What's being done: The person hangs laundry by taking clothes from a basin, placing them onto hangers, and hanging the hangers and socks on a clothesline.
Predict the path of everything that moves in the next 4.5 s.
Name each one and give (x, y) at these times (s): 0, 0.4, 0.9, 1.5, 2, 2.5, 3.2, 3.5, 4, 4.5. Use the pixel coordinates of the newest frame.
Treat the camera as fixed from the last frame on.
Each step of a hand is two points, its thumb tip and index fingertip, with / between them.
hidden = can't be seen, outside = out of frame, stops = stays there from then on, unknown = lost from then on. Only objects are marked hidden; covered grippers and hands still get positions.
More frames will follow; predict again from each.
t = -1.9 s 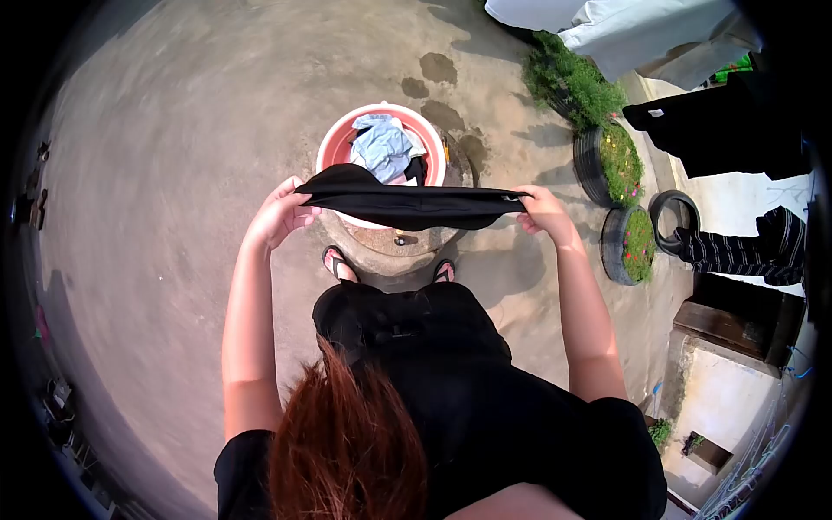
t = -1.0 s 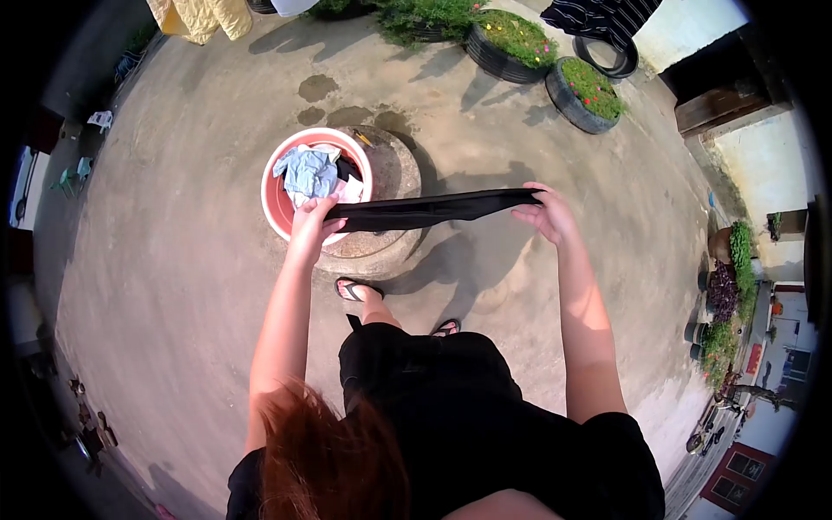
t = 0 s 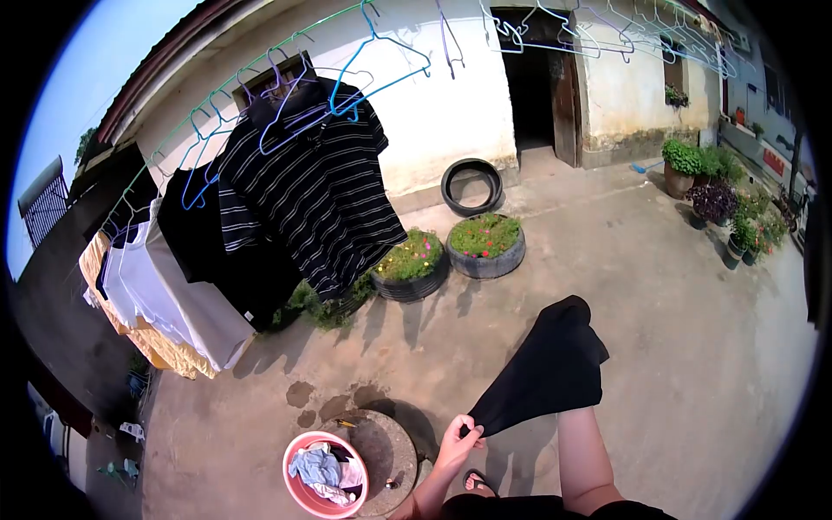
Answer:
plain black garment: (549, 368) (559, 309) (559, 272) (545, 257) (500, 264) (453, 286) (453, 294) (441, 317) (465, 348) (403, 357)
pale blue wire hanger: (306, 113) (306, 113) (310, 112) (313, 68) (259, 157) (375, 359) (411, 357) (433, 365) (432, 365) (400, 371)
left hand: (480, 427)/(471, 428) (382, 284)/(385, 279) (313, 82)/(298, 86) (311, 30)/(311, 28) (235, 111)/(242, 109) (329, 342)/(335, 338) (363, 344)/(379, 342) (380, 339)/(398, 334) (396, 345)/(413, 346) (352, 355)/(367, 352)
right hand: (546, 345)/(552, 338) (540, 295)/(547, 285) (545, 258)/(548, 249) (530, 248)/(531, 239) (488, 259)/(485, 248) (450, 257)/(444, 249) (460, 245)/(445, 239) (414, 341)/(415, 332) (459, 388)/(456, 376) (436, 386)/(431, 372)

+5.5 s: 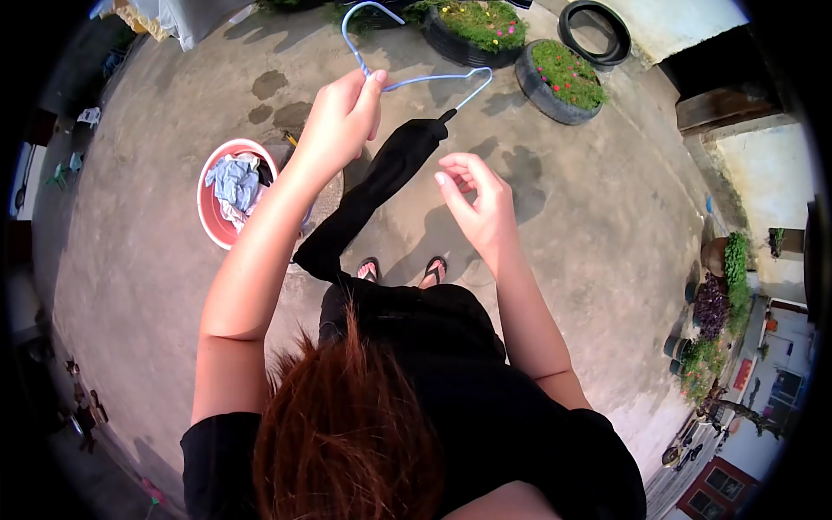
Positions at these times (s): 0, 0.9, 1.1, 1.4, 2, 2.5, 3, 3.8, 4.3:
plain black garment: (374, 190) (384, 177) (384, 162) (389, 170) (430, 150) (432, 124) outside hidden outside
pale blue wire hanger: (377, 136) (391, 121) (413, 106) (424, 103) (470, 78) (534, 24) hidden hidden hidden
left hand: (382, 74)/(386, 92) (390, 58)/(393, 80) (408, 41)/(411, 69) (429, 48)/(419, 63) outside/(463, 25) outside unknown
right hand: (438, 179)/(446, 163) (491, 144)/(499, 136) (490, 141)/(487, 142) (526, 127)/(508, 122) (553, 186)/(549, 156) (545, 191)/(552, 165) (568, 213)/(568, 196) (595, 250)/(593, 240) (506, 233)/(497, 232)

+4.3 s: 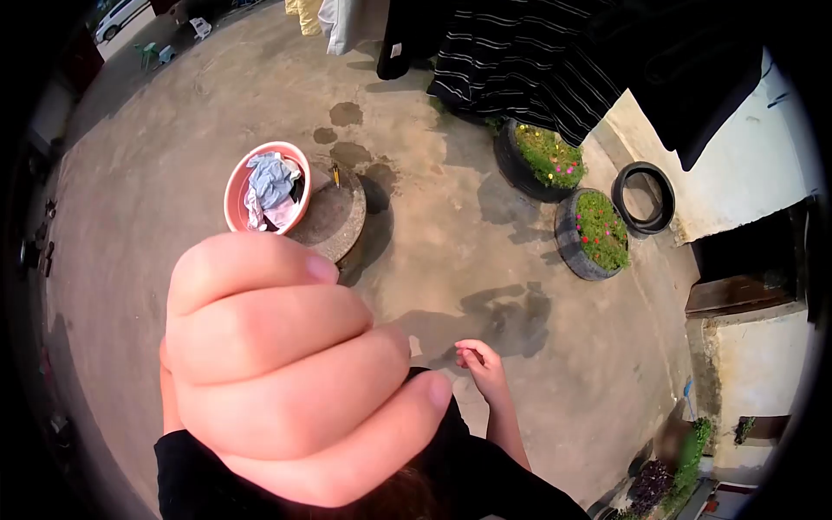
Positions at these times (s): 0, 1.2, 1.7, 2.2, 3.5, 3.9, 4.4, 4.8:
light blue denim shorts: (269, 178) (269, 178) (269, 178) (271, 180) (183, 103) (204, 143) (209, 227) (292, 247)
left hand: (397, 418)/(423, 390) (80, 182)/(84, 184) (206, 218)/(205, 208) (259, 278)/(261, 271) (189, 241)/(172, 235) (182, 226)/(179, 217) (182, 188)/(202, 185) (293, 260)/(294, 263)
right hand: (465, 350)/(458, 345) (243, 221)/(239, 223) (269, 181)/(265, 181) (273, 187)/(276, 185) (174, 67)/(171, 70) (168, 66)/(182, 51) (216, 188)/(226, 176) (341, 214)/(343, 210)

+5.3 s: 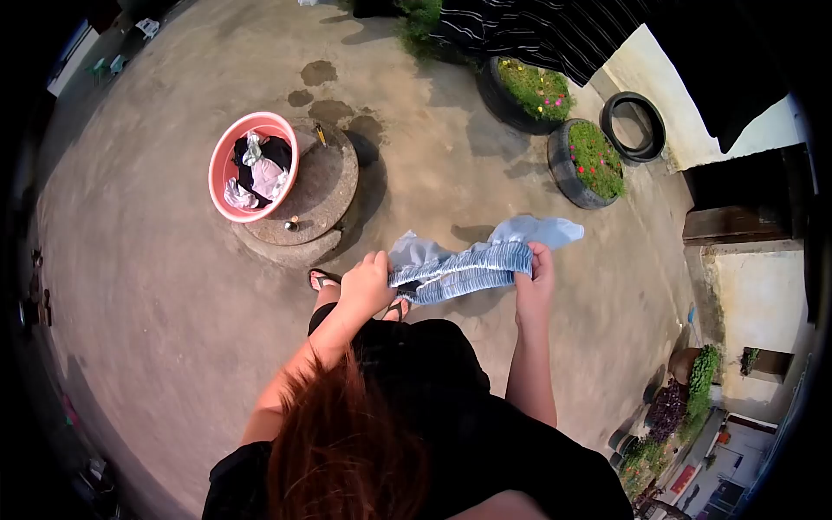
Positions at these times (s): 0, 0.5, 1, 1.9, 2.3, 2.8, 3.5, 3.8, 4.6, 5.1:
light blue denim shorts: (465, 268) (431, 296) (403, 279) (318, 335) (315, 345) (411, 333) (458, 259) (486, 265) (517, 333) (482, 297)
bright blue hanger: hidden hidden hidden hidden hidden hidden (525, 392) (511, 339) (538, 328) (564, 264)
left hand: (394, 281)/(387, 265) (367, 259)/(376, 248) (367, 213)/(388, 175) (320, 269)/(349, 236) (341, 280)/(358, 259) (434, 276)/(433, 257) (501, 211)/(482, 176) (519, 233)/(510, 198) (557, 288)/(544, 257) (537, 229)/(503, 208)
right hand: (513, 265)/(522, 245) (515, 300)/(527, 280) (483, 346)/(496, 318) unknown

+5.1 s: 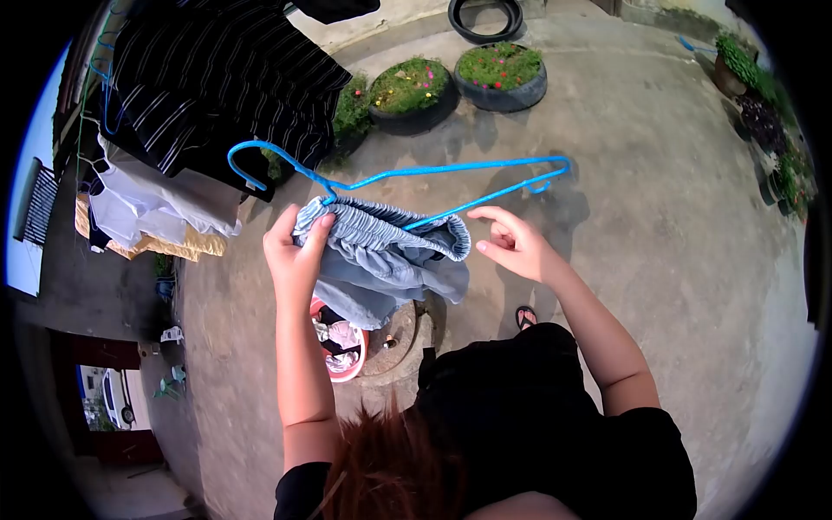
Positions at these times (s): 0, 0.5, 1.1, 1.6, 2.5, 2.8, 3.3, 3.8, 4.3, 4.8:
light blue denim shorts: (383, 260) (385, 274) (408, 272) (432, 274) (489, 271) (325, 153) outside outside outside outside
bright blue hanger: (383, 195) (346, 239) (364, 263) (405, 210) (465, 137) outside hidden hidden hidden hidden
left hand: (330, 213)/(312, 228) (293, 273)/(280, 286) (340, 278)/(320, 287) (311, 264)/(286, 272) (343, 235)/(329, 205) (356, 223)/(353, 204) (340, 252)/(343, 247) (327, 280)/(331, 276) (318, 294)/(323, 292) (322, 298)/(327, 296)
right hand: (481, 248)/(474, 220) (474, 227)/(484, 216) (443, 245)/(429, 196) (497, 222)/(518, 195) (655, 214)/(627, 203) (744, 117)/(713, 108) unknown

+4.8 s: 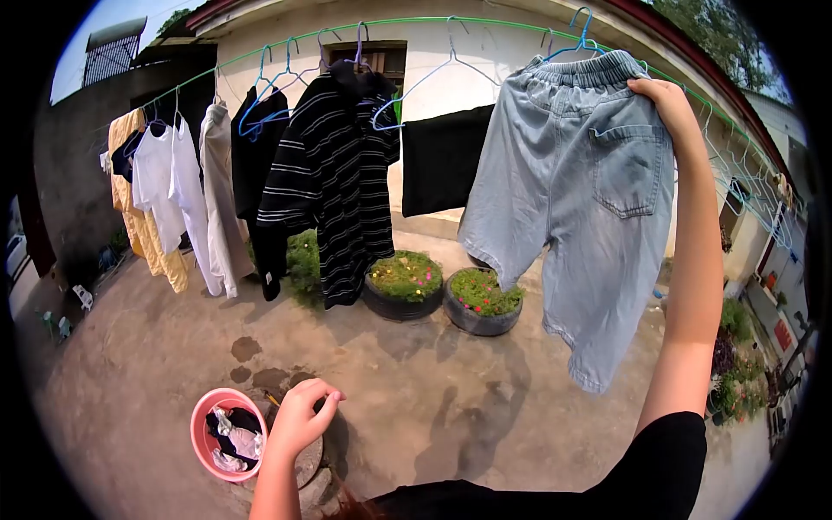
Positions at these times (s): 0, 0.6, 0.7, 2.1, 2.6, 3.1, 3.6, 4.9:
light blue denim shorts: (575, 195) (494, 204) (488, 206) (477, 230) stops
bright blue hanger: (580, 52) (501, 78) (496, 75) hidden hidden hidden hidden hidden
black garment with white dots: hidden hidden hidden (216, 439) (216, 439) (218, 442) (207, 436) (128, 371)
left hand: (336, 397)/(337, 398) (347, 405)/(346, 407) (342, 407)/(342, 409) (201, 465)/(204, 467) (225, 481)/(228, 482) (248, 490)/(251, 490) (230, 492)/(233, 492) (130, 396)/(133, 399)
right hand: (631, 82)/(627, 93) (510, 114)/(535, 116) (508, 117)/(534, 111) (229, 447)/(231, 448) (227, 442)/(224, 443) (232, 448)/(235, 447) (213, 418)/(213, 416) (99, 313)/(96, 311)

